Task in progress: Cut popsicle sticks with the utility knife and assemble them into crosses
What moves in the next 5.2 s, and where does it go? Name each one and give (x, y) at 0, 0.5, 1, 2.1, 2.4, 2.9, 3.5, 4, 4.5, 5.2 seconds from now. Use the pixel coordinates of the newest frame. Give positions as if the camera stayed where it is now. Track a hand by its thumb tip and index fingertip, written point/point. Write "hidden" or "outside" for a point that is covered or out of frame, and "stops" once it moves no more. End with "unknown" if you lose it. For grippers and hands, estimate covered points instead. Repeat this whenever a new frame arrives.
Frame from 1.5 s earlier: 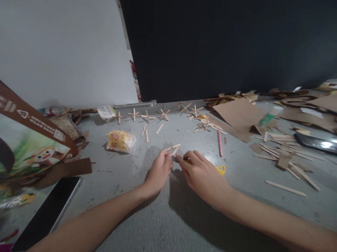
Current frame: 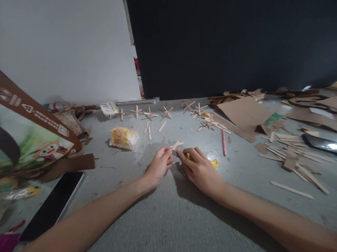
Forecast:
yellow and black utility knife: (196, 159) (195, 157) (193, 157) (192, 162) (192, 160) (195, 161) (194, 159) (195, 164) (194, 157) (196, 186)
wooden popsicle stick: (174, 148) (174, 147) (181, 154) (181, 154) (181, 154) (178, 149) (181, 154) (176, 146) (176, 145) (179, 148)
left hand: (176, 147)/(169, 156) (174, 146)/(170, 155) (180, 156)/(179, 158) unknown
right hand: (185, 161)/(172, 152) (185, 158)/(174, 150) (186, 156)/(185, 157) (185, 162)/(183, 164) (186, 162)/(183, 162) (191, 161)/(186, 164) (192, 158)/(185, 158) (186, 162)/(180, 166) (188, 157)/(187, 156) (178, 157)/(183, 171)

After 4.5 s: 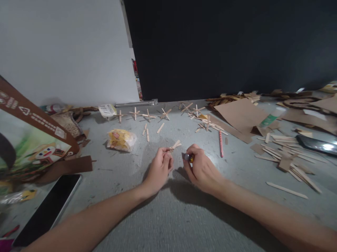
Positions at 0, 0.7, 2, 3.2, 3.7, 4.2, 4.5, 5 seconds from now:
yellow and black utility knife: (191, 159) (194, 187) (192, 190) (190, 180) (194, 156) (192, 161) (190, 168) (196, 177)
wooden popsicle stick: (174, 147) (177, 150) (179, 153) (177, 152) (177, 155) (176, 156) (175, 149) (176, 149)
left hand: (172, 150)/(172, 154) (174, 155)/(176, 154) (175, 158)/(178, 158) (174, 155)/(176, 156) (177, 159)/(179, 158) (177, 160)/(179, 159) (172, 152)/(173, 154) (173, 152)/(174, 155)
right hand: (185, 159)/(185, 158) (175, 158)/(180, 172) (175, 158)/(178, 172) (183, 152)/(183, 162) (177, 152)/(181, 155) (181, 157)/(180, 157) (179, 166)/(177, 164) (181, 153)/(184, 160)

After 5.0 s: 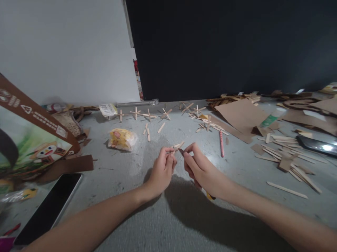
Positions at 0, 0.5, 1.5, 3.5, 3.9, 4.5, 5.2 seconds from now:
yellow and black utility knife: (197, 176) (200, 182) (199, 186) (195, 181) (197, 183) stops
left hand: (174, 152)/(175, 154) (174, 154)/(172, 160) (171, 162)/(172, 161) (173, 153)/(171, 158) (172, 157)/(171, 161) (171, 161)/(171, 161) (171, 159)/(172, 161)
right hand: (182, 153)/(185, 159) (179, 155)/(184, 161) (176, 157)/(183, 161) (177, 154)/(183, 158) (177, 155)/(183, 159) (177, 157)/(184, 161) (174, 156)/(182, 161)

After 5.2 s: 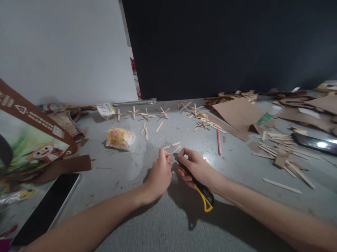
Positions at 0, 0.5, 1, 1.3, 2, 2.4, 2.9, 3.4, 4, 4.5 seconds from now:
yellow and black utility knife: (196, 183) (183, 185) (192, 181) (193, 171) (190, 156) (186, 156) (186, 159) (191, 152) (197, 154) (193, 149)
wooden popsicle stick: (175, 151) (174, 150) (174, 151) (175, 148) (175, 152) (174, 152) (171, 145) (173, 147) stops
left hand: (168, 158)/(169, 159) (171, 152)/(172, 154) (173, 149)/(171, 157) (172, 148)/(171, 155) (173, 153)/(175, 157) (173, 154)/(174, 159) (168, 148)/(167, 154) (169, 149)/(168, 155) (174, 153)/(170, 163) (177, 154)/(172, 166)
right hand: (171, 154)/(180, 159) (173, 155)/(177, 162) (172, 154)/(180, 158) (178, 149)/(182, 153) (175, 153)/(176, 155) (175, 154)/(175, 156) (175, 157)/(174, 158) (177, 149)/(179, 142) (184, 140)/(188, 140) (187, 142)/(185, 142)

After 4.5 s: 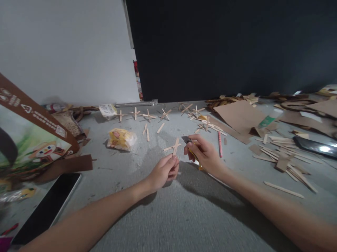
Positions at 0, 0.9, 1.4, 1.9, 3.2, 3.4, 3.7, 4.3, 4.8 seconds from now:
yellow and black utility knife: (194, 150) (195, 156) (195, 157) (196, 156) (188, 158) stops
wooden popsicle stick: (176, 148) (177, 151) (177, 152) (182, 167) (178, 148) (180, 151) (179, 151) (178, 149) (177, 148)
left hand: (179, 155)/(173, 167) (183, 159)/(175, 170) (184, 162)/(178, 168) (179, 158)/(179, 168) (184, 158)/(178, 156) (184, 158)/(178, 160) (177, 155)/(175, 158) (180, 153)/(176, 163) (177, 152)/(176, 162)
right hand: (188, 143)/(187, 143) (182, 153)/(185, 161) (181, 156)/(185, 163) (180, 157)/(187, 164) (182, 158)/(181, 156) (180, 160)/(182, 160) (182, 160)/(181, 160) stops

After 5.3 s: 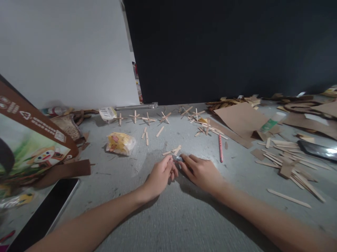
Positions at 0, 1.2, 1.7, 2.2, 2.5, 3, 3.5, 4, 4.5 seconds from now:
yellow and black utility knife: (187, 162) (203, 160) (200, 160) (200, 160) (199, 178) (191, 176) (192, 165) (190, 154) (190, 156)
wooden popsicle stick: (176, 153) (184, 157) (189, 155) (189, 156) (181, 159) (173, 160) (176, 165) (172, 154) (170, 155)
left hand: (177, 158)/(174, 169) (178, 167)/(186, 160) unknown
right hand: (181, 163)/(181, 161) (192, 155)/(192, 156) (191, 157)/(191, 156) (191, 157)/(191, 157) (193, 171)/(186, 169) (187, 174)/(178, 170) (188, 163)/(181, 160) (188, 156)/(182, 152) (187, 156)/(181, 154)

